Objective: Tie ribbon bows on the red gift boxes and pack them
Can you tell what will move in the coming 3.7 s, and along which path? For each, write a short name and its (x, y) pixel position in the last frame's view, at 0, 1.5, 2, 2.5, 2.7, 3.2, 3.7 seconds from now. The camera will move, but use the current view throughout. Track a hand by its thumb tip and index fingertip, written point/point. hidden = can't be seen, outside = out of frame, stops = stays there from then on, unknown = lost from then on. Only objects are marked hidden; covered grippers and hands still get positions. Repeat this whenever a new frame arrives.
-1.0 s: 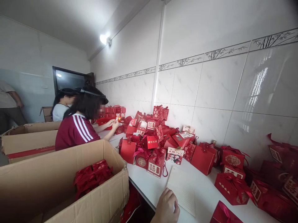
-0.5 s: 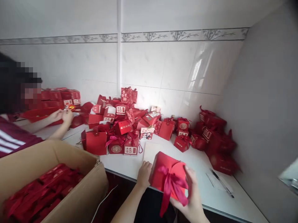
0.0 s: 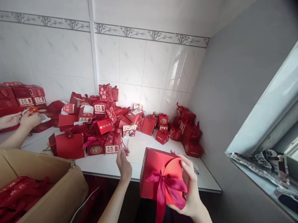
red gift box with magenta ribbon bow: (162, 177) (156, 159) (153, 160) (147, 159) (139, 159) (141, 158) (144, 158)
left hand: (122, 148)/(128, 149) (159, 161)/(145, 134) unknown
right hand: (164, 191)/(179, 161) (171, 156)/(166, 145) (159, 163)/(167, 148) (152, 169)/(159, 142) (167, 171)/(160, 143) (156, 152)/(149, 156) (173, 146)/(171, 149)

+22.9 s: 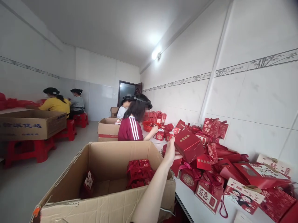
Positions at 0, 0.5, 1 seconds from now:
red gift box with magenta ribbon bow: (189, 145) (172, 134) (189, 165)
left hand: (173, 137)/(176, 140) (159, 126)/(167, 132) (176, 150)/(173, 142)

